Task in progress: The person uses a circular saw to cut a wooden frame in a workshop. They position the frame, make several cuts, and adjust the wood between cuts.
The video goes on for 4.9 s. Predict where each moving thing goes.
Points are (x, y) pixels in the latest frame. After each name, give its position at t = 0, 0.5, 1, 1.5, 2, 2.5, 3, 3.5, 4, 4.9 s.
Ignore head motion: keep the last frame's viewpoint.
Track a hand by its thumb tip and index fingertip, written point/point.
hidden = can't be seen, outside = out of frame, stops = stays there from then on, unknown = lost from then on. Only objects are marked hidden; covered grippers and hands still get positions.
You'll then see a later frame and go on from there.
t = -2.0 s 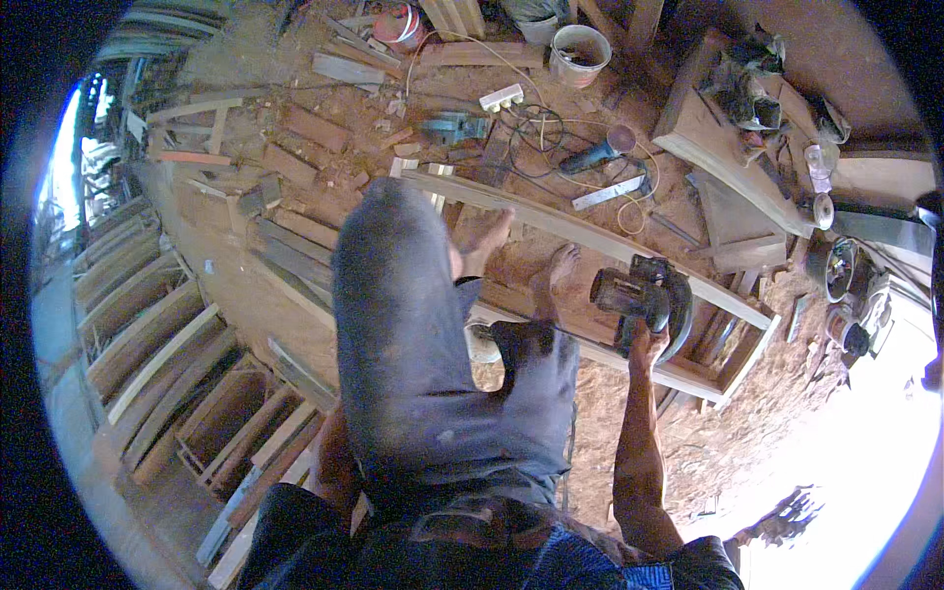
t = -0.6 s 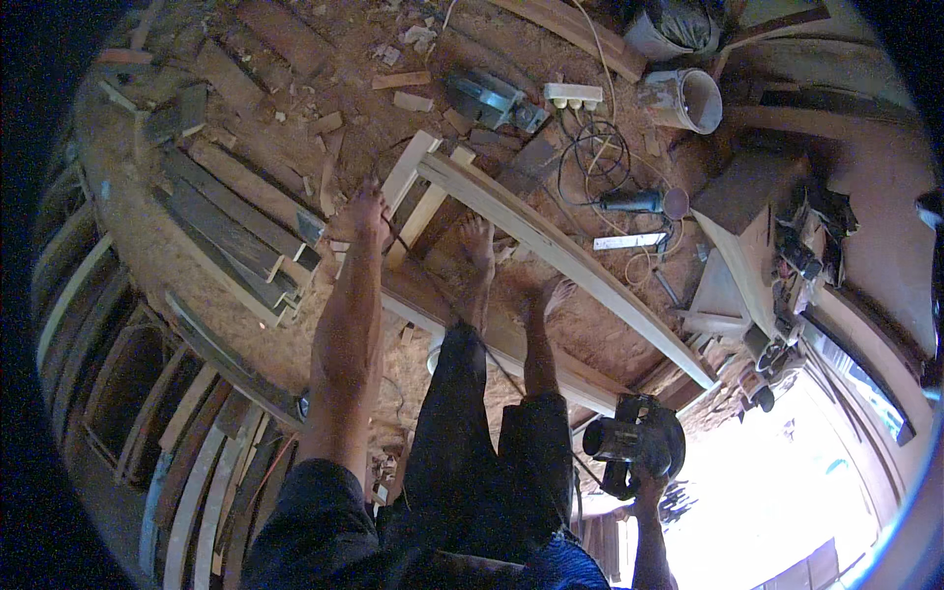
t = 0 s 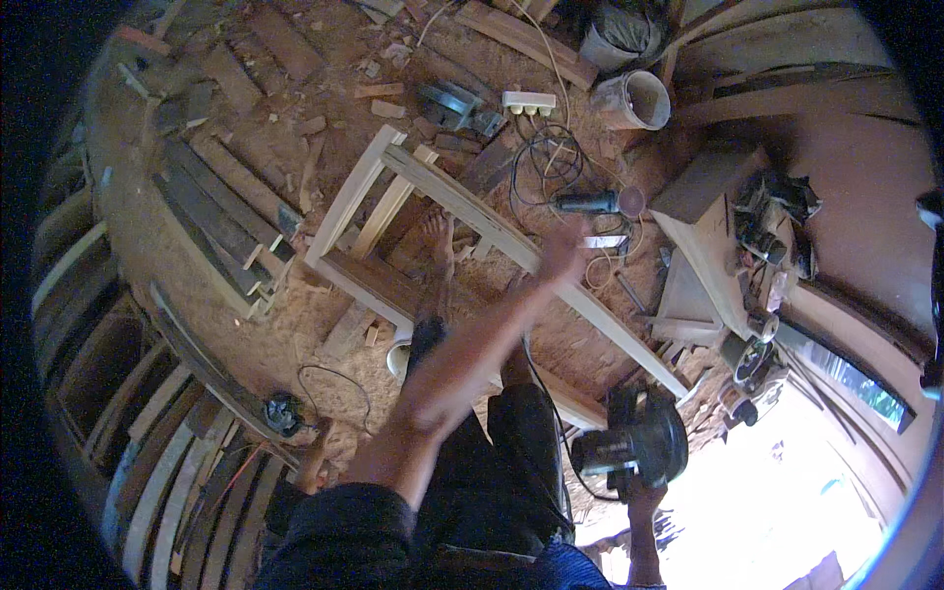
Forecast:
blue-grey circular saw: (634, 444) (701, 467) (584, 281) (447, 192) (419, 177) (412, 175) (416, 175) (408, 177) stops
left hand: (584, 252)/(580, 255) (469, 269)/(464, 244) (360, 276)/(351, 258) (367, 180)/(352, 168) (383, 159)/(368, 145) (374, 159)/(369, 147) (374, 158)/(373, 150) stops
right hand: (632, 473)/(638, 471) (700, 466)/(708, 458) (588, 319)/(597, 301) (461, 224)/(470, 205) (436, 208)/(440, 190) (428, 205)/(432, 189) (429, 206)/(433, 198) (424, 209)/(426, 193) stops

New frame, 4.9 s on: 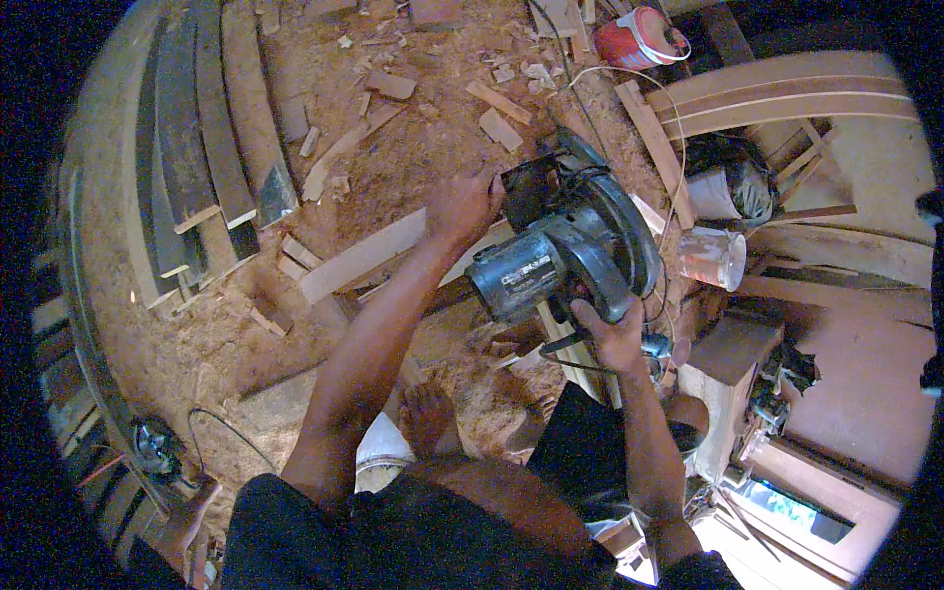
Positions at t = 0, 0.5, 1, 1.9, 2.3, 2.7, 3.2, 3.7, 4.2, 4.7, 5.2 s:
right hand: (574, 304)/(582, 287) (570, 306)/(580, 285) (576, 301)/(585, 280) (580, 310)/(596, 281) (585, 314)/(597, 294) (582, 314)/(595, 288) (580, 312)/(594, 292) (583, 308)/(595, 290) (585, 311)/(599, 283) (582, 310)/(597, 278) (584, 310)/(604, 274)

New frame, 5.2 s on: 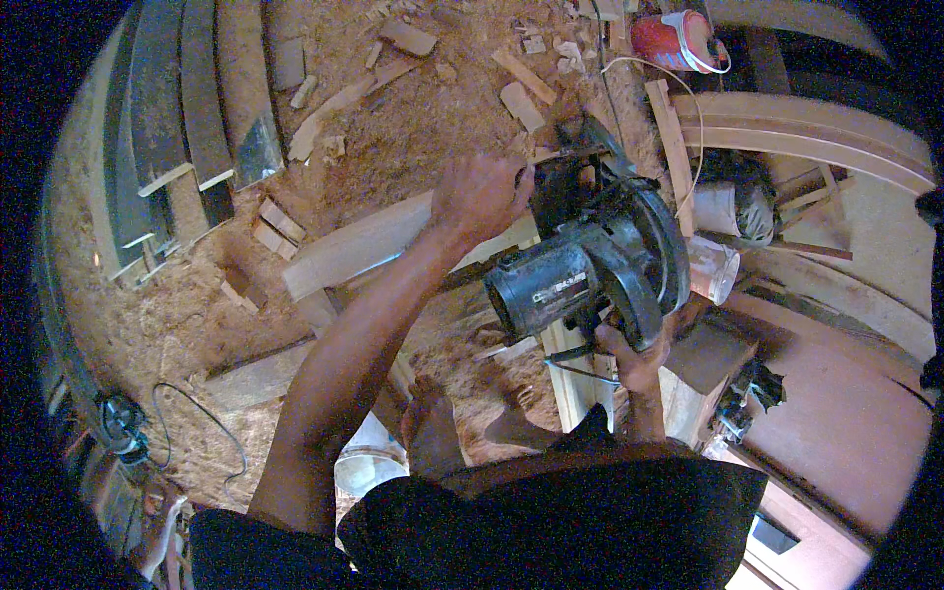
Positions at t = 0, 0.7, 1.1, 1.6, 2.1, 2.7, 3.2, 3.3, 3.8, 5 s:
left hand: (529, 176)/(512, 177) (529, 171)/(514, 171) (531, 167)/(515, 169) (516, 182)/(509, 181) (513, 180)/(501, 182) (515, 181)/(502, 183) (517, 184)/(493, 183) (516, 185)/(481, 187) (521, 186)/(477, 188) (520, 186)/(468, 191)

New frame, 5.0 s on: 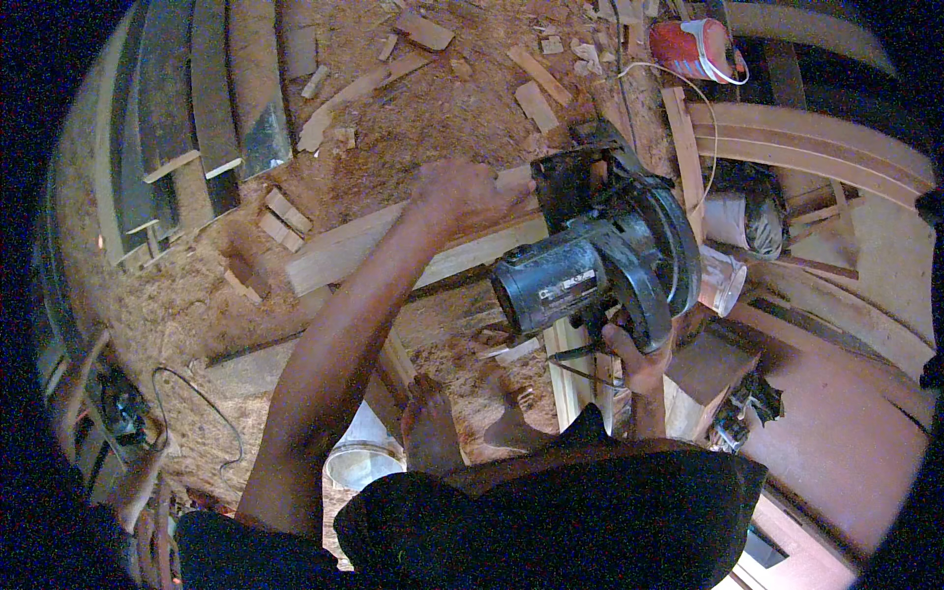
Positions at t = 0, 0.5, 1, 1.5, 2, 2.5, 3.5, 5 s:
blue-grey circular saw: (602, 255) (602, 253) (602, 250) (601, 250) (599, 248) (595, 243) (596, 232) (588, 224)
left hand: (532, 188)/(479, 191) (531, 191)/(480, 196) (532, 189)/(481, 196) (530, 190)/(480, 198) (531, 190)/(481, 195) (532, 189)/(480, 192) (523, 185)/(475, 189) (492, 173)/(468, 181)
right hand: (605, 330)/(628, 297) (606, 328)/(630, 293) (608, 327)/(629, 289) (606, 327)/(636, 286) (605, 325)/(634, 288) (602, 320)/(629, 289) (596, 311)/(610, 289) (584, 299)/(600, 284)

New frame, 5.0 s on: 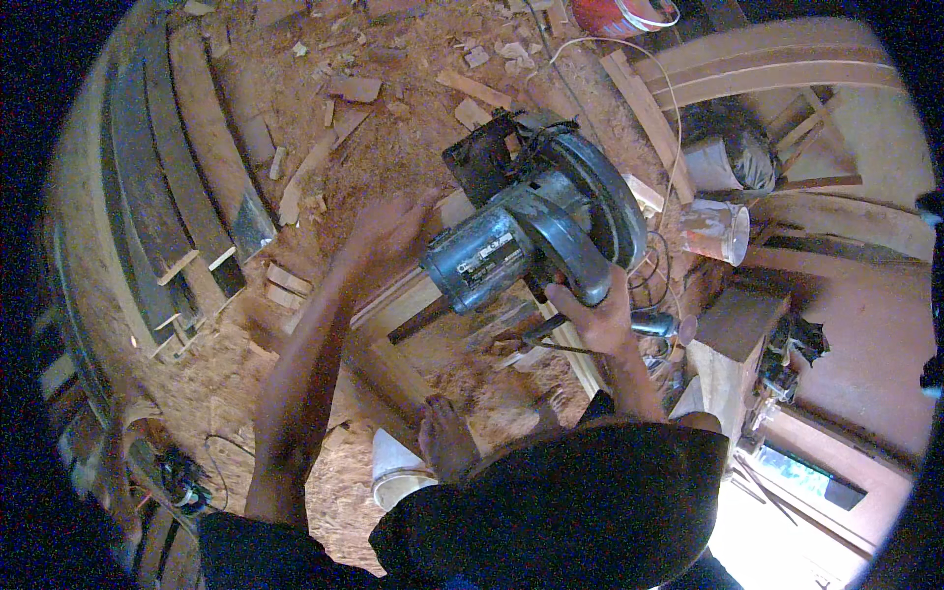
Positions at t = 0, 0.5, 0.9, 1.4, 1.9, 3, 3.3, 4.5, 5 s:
blue-grey circular saw: (534, 218) (531, 211) (522, 204) (515, 191) (506, 193) (509, 182) (505, 181) (507, 176) (508, 171)
left hand: (437, 200)/(426, 212) (417, 204)/(412, 211) (421, 207)/(412, 205) (420, 209)/(411, 196) (430, 245)/(391, 182) (456, 263)/(409, 182) (448, 259)/(406, 184) (456, 243)/(414, 179) (456, 239)/(414, 176)
right hand: (550, 291)/(563, 272) (531, 275)/(547, 247) (512, 267)/(520, 230) (501, 256)/(508, 225) (501, 253)/(508, 221) (506, 250)/(513, 216) (509, 251)/(515, 215) (511, 236)/(517, 214) (512, 238)/(515, 210)

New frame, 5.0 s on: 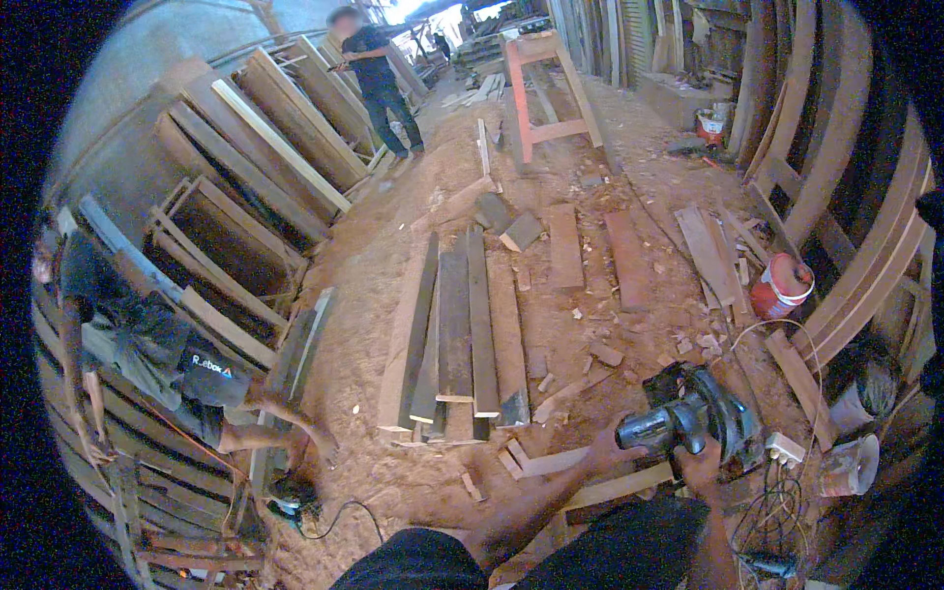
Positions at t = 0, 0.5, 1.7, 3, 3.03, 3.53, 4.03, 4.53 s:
left hand: (645, 451)/(633, 412) (650, 451)/(639, 413) (644, 451)/(632, 410) (655, 444)/(648, 416) (655, 443)/(648, 415) (611, 400)/(593, 368) (559, 401)/(553, 382) (559, 466)/(545, 448)
right hand: (677, 452)/(683, 437) (683, 451)/(697, 436) (692, 425)/(707, 408) (690, 439)/(706, 419) (690, 440)/(706, 420) (678, 447)/(692, 428) (677, 445)/(679, 430) (675, 447)/(682, 434)

